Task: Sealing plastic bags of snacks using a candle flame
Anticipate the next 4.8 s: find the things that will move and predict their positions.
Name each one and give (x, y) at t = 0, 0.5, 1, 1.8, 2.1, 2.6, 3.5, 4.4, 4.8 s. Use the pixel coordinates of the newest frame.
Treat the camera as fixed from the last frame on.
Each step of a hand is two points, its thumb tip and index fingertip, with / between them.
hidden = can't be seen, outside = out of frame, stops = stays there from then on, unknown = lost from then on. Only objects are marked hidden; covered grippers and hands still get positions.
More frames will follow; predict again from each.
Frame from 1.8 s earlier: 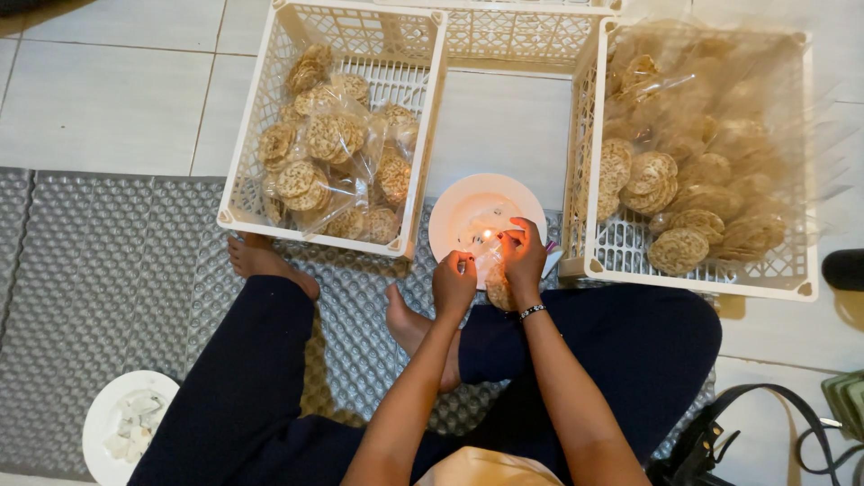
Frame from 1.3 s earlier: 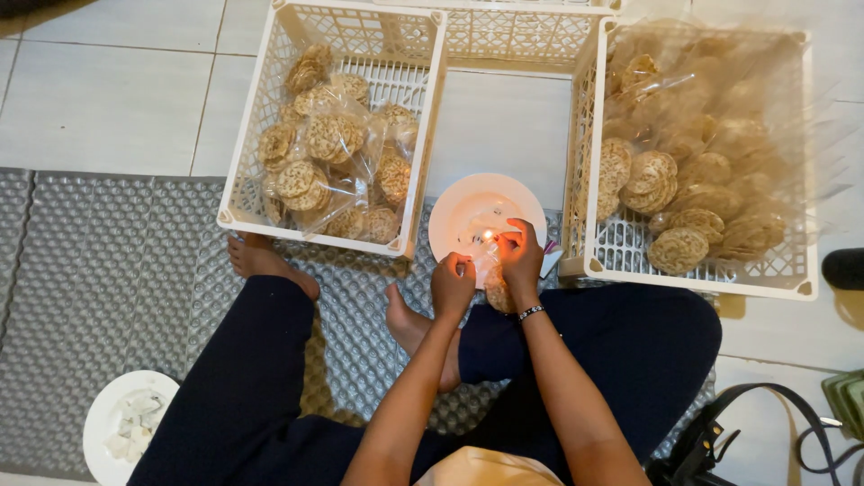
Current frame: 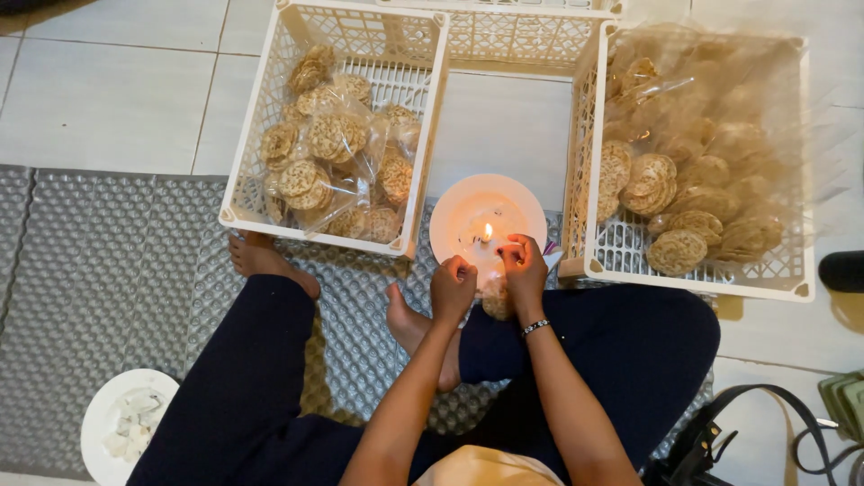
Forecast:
left hand: (475, 269)/(469, 276) (493, 268)/(486, 262) (489, 267)/(478, 241) (487, 267)/(473, 244) (491, 268)/(484, 260) (490, 271)/(476, 245) (487, 260)/(473, 237) (488, 257)/(484, 261) (494, 262)/(490, 264)
right hand: (503, 250)/(509, 237) (508, 249)/(516, 241) (506, 251)/(515, 243) (501, 252)/(510, 243) (501, 252)/(509, 243) (501, 251)/(508, 244) (492, 258)/(491, 253) (494, 265)/(503, 265) (497, 268)/(514, 279)

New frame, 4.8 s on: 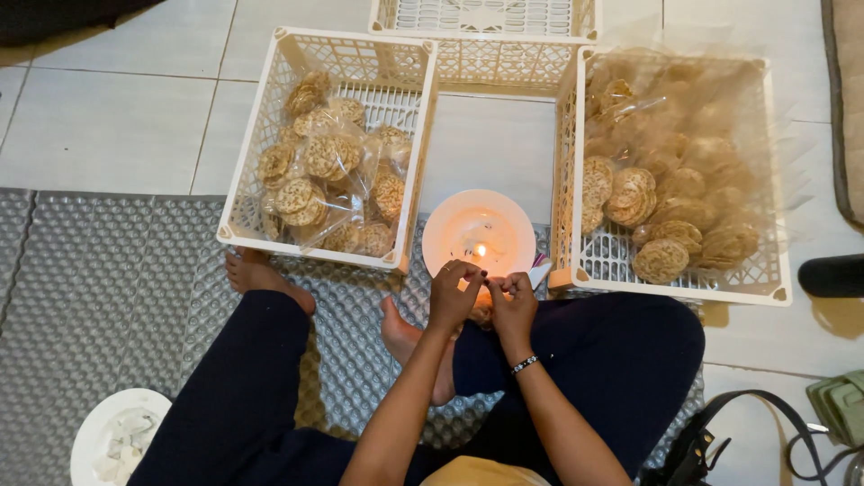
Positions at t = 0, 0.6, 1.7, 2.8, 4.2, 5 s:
clear plastic bag of round crackers: (481, 304) (466, 316) (384, 100) stops
clear plastic bag of round crackers: (598, 180) (598, 180) (593, 174) (475, 298) (461, 295) (458, 318)
left hand: (484, 272)/(480, 275) (464, 298)/(463, 302) (399, 322)/(396, 307) (439, 295)/(460, 286) (422, 282)/(442, 281) (434, 309)/(433, 310)
right hand: (488, 279)/(504, 289) (524, 267)/(532, 271) (612, 171)/(614, 170) (507, 308)/(522, 300) (526, 317)/(548, 288) (493, 316)/(486, 310)

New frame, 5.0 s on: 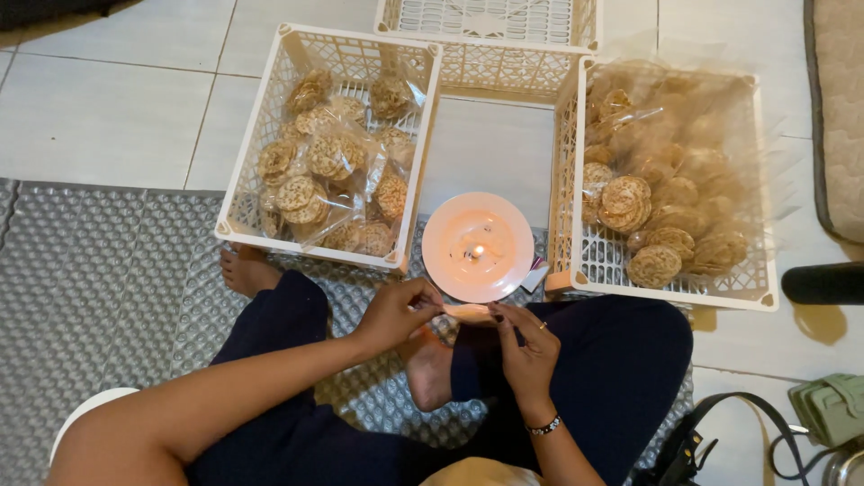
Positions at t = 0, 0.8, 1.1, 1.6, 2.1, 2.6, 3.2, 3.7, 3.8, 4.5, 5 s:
clear plastic bag of round crackers: (467, 315) (465, 313) (467, 310) (474, 314) (484, 314) (473, 315) (468, 315) (465, 316) (464, 314) (511, 308) (491, 328)
left hand: (440, 307)/(439, 307) (428, 290)/(437, 290) (429, 293)/(438, 297) (445, 318)/(454, 307) (452, 309)/(460, 300) (440, 315)/(451, 294) (431, 315)/(441, 302) (428, 322)/(438, 303) (427, 330)/(438, 298) (466, 289)/(469, 285) (462, 316)/(478, 277)
right hand: (501, 313)/(493, 307) (504, 318)/(494, 314) (516, 317)/(499, 317) (516, 315)/(504, 311) (532, 315)/(517, 311) (477, 328)/(499, 294) (500, 312)/(497, 312) (504, 314)/(499, 312) (503, 314)/(496, 312) (556, 310)/(554, 309) (534, 323)/(531, 320)

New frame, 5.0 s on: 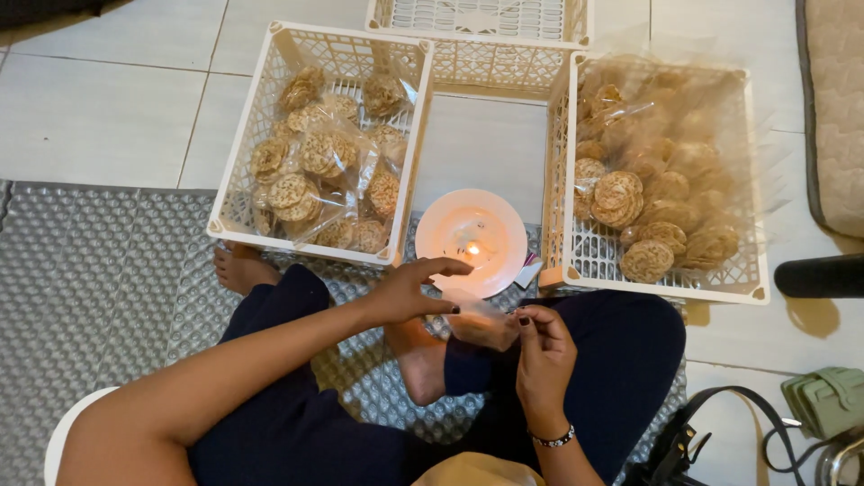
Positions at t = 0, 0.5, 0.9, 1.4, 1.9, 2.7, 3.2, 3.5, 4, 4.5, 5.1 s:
clear plastic bag of round crackers: (482, 321) (482, 299) (464, 314) (522, 287) (492, 297) (494, 292) (488, 287) (488, 287) (486, 286) (484, 291) (499, 298)
left hand: (453, 310)/(469, 271) (446, 307)/(463, 297) (449, 342)/(462, 287) (526, 280)/(514, 271) (486, 273)/(485, 279) (479, 270)/(478, 273) (475, 264)/(473, 267) (474, 262)/(473, 263) (472, 262)/(471, 260) (467, 269)/(468, 266) (484, 278)/(485, 273)
right hand: (525, 316)/(522, 314) (519, 297)/(519, 294) (482, 311)/(480, 311) (547, 271)/(540, 271) (493, 263)/(493, 263) (494, 261)/(494, 262) (492, 253)/(491, 254) (493, 251)/(492, 253) (489, 252)/(488, 256) (485, 258)/(485, 260) (493, 269)/(492, 265)

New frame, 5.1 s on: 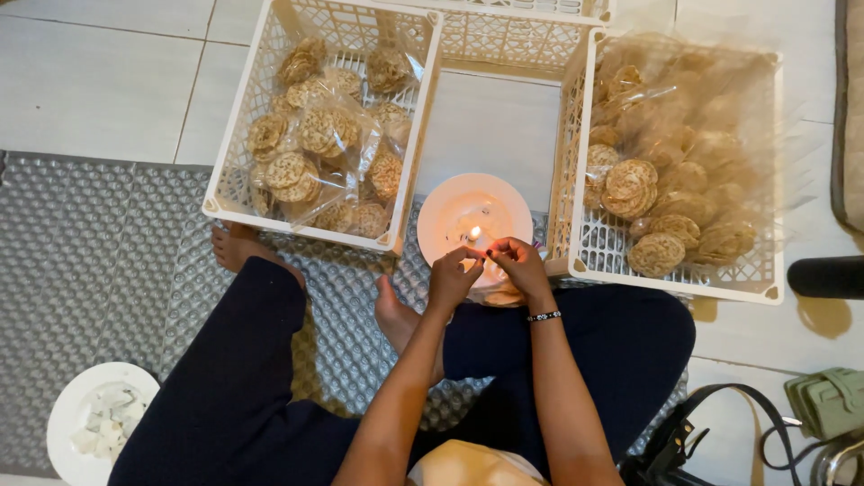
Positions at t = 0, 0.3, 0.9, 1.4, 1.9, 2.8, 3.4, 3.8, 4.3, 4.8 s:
left hand: (481, 264)/(483, 258) (485, 263)/(484, 259) (483, 261)/(483, 257) (486, 259)/(485, 255) (478, 256)/(479, 253) (467, 251)/(469, 251) (466, 254)/(468, 252) (475, 259)/(476, 256) (480, 258)/(480, 255) (474, 252)/(473, 253)
right hand: (491, 254)/(490, 250) (488, 252)/(489, 247) (492, 248)/(491, 247) (492, 245)/(494, 244) (494, 248)/(491, 249) (481, 241)/(482, 243) (478, 242)/(478, 246) (488, 242)/(486, 243) (505, 226)/(495, 230) (491, 244)/(490, 244)

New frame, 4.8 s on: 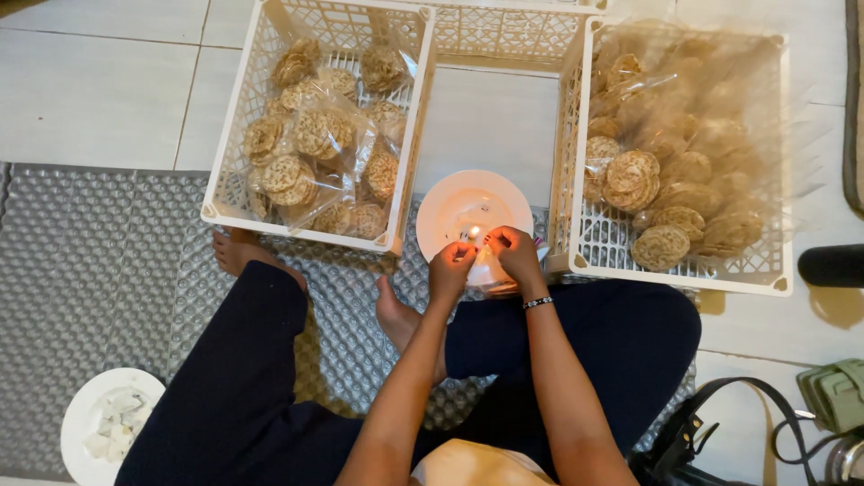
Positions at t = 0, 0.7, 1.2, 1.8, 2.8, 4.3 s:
clear plastic bag of round crackers: (490, 273) (487, 269) (485, 267) (485, 266) (508, 278) (506, 273)
left hand: (473, 249)/(472, 250) (469, 245)/(469, 245) (468, 243)/(468, 243) (470, 244)/(469, 245) (494, 259)/(491, 257) (491, 260)/(489, 259)
right hand: (490, 240)/(489, 241) (488, 234)/(486, 235) (488, 231)/(485, 231) (492, 227)/(488, 227) (508, 255)/(507, 240) (503, 240)/(509, 224)

